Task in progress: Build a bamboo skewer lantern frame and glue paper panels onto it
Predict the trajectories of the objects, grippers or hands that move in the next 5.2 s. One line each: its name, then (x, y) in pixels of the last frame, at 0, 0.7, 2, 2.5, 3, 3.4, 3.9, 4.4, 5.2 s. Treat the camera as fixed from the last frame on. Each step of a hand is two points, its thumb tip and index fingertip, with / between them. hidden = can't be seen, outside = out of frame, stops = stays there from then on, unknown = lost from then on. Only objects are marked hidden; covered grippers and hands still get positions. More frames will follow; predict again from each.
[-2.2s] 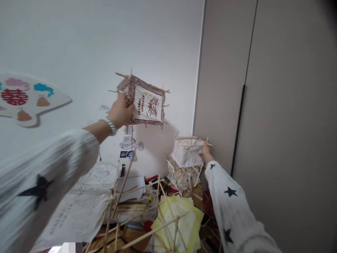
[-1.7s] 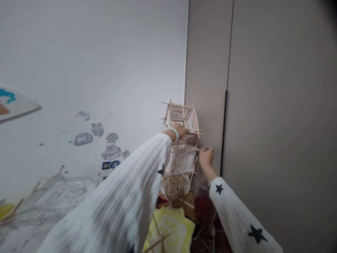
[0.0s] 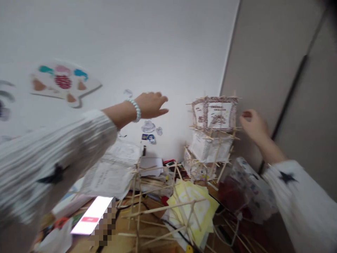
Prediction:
white paper lantern: (112, 171) (100, 144) hidden (213, 78) (211, 80) stops
bare bamboo skewer frame: (161, 211) (161, 211) (161, 211) (161, 211) (161, 211) (150, 241) (147, 225) (139, 213) outside
left hand: (166, 114)/(165, 104) (93, 139)/(96, 132) (121, 121)/(141, 104) unknown
right hand: (239, 119)/(240, 114) (176, 158)/(174, 151) unknown

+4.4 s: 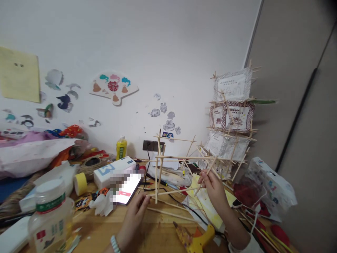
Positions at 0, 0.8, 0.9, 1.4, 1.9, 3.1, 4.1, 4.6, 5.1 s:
bare bamboo skewer frame: (178, 176) (197, 197) (196, 199) (184, 197) (183, 190) (149, 195) (139, 222) (122, 246) (154, 232)
left hand: (152, 195)/(151, 201) (165, 210)/(161, 222) (166, 206)/(164, 215) (156, 195)/(153, 201) (151, 192)/(147, 202) (127, 185)/(136, 178) (111, 181)/(117, 183) (118, 181)/(124, 182) (128, 188)/(133, 181)
right hand: (203, 173)/(199, 177) (230, 239)/(225, 245) (228, 251)/(219, 252) (207, 235)/(203, 245) (205, 209)/(198, 216) (185, 215)/(182, 220) outside outside (196, 251)/outside

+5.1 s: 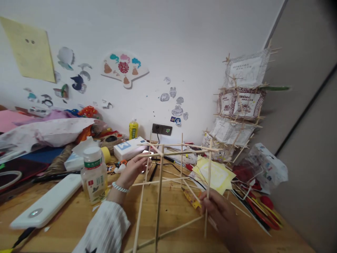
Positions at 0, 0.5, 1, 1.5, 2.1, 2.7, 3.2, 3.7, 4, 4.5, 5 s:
bare bamboo skewer frame: (174, 184) (184, 161) (174, 158) (169, 162) (173, 165) (172, 164) (173, 165) (173, 164) (173, 164) (173, 163) (158, 160)
left hand: (147, 158)/(150, 154) (152, 165)/(160, 165) (152, 160)/(155, 158) (148, 156)/(150, 157) (152, 158)/(154, 160) (152, 157)/(153, 160) (152, 158)/(153, 159) (152, 157)/(153, 159) (152, 157)/(153, 159) (151, 157)/(153, 159) (143, 153)/(144, 155)
right hand: (204, 198)/(202, 210) (212, 174)/(207, 176) (197, 169)/(194, 173) (193, 181)/(191, 191) (187, 173)/(180, 174) (188, 174)/(182, 177) (188, 174)/(183, 179) (191, 173)/(181, 174) (189, 171)/(182, 175) (189, 170)/(183, 177) (199, 175)/(189, 170)

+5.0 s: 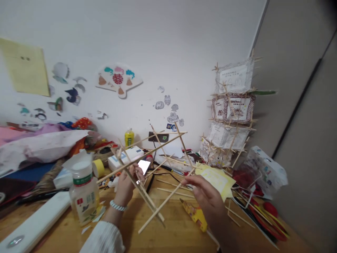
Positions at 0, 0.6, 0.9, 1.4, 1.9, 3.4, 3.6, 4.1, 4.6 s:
bare bamboo skewer frame: (153, 171) (168, 184) (169, 187) (168, 182) (171, 182) (138, 165) (135, 164) (127, 163) (142, 166)
yellow hot glue gun: (196, 214) (196, 214) (196, 214) (196, 214) (196, 214) (199, 212) (208, 198) (193, 159) (178, 168)
left hand: (136, 165)/(138, 167) (147, 170)/(149, 173) (148, 170)/(150, 175) (146, 168)/(148, 174) (150, 169)/(151, 174) (135, 164)/(136, 165) (131, 164)/(133, 165) (132, 163)/(131, 164) (139, 165)/(138, 167)
right hand: (193, 187)/(184, 182) (202, 157)/(199, 151) (201, 160)/(197, 157) (206, 167)/(201, 173) (166, 178)/(160, 198) (207, 211)/(199, 206) (212, 199)/(205, 191) (196, 164)/(192, 160) (192, 168)/(190, 164)

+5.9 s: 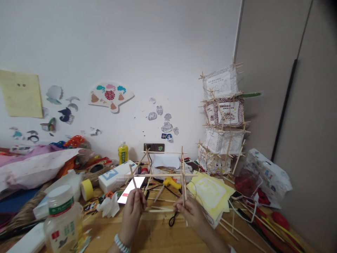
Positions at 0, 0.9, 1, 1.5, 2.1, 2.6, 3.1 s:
yellow-bordered paper panel: (211, 192) (211, 192) (210, 192) (209, 194) (215, 193) (224, 197) (218, 190)
left hand: (141, 191)/(144, 198) (139, 188)/(141, 198) (138, 188)/(140, 198) (140, 188)/(141, 198) (150, 191)/(151, 202) (150, 192)/(152, 200) (150, 193)/(154, 200)
right hand: (179, 204)/(176, 209) (203, 187)/(203, 183) (216, 190)/(221, 186) (225, 189)/(228, 189) (229, 185)/(232, 183) (235, 181)/(233, 180) (229, 168)/(229, 171)

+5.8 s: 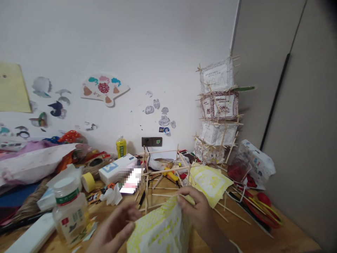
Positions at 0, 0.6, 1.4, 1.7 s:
yellow-bordered paper panel: (161, 228) (166, 201) (167, 194) (167, 192)
right hand: (179, 197)/(175, 198) (187, 176)/(184, 180) (188, 169)/(187, 173) (188, 169)/(187, 172)

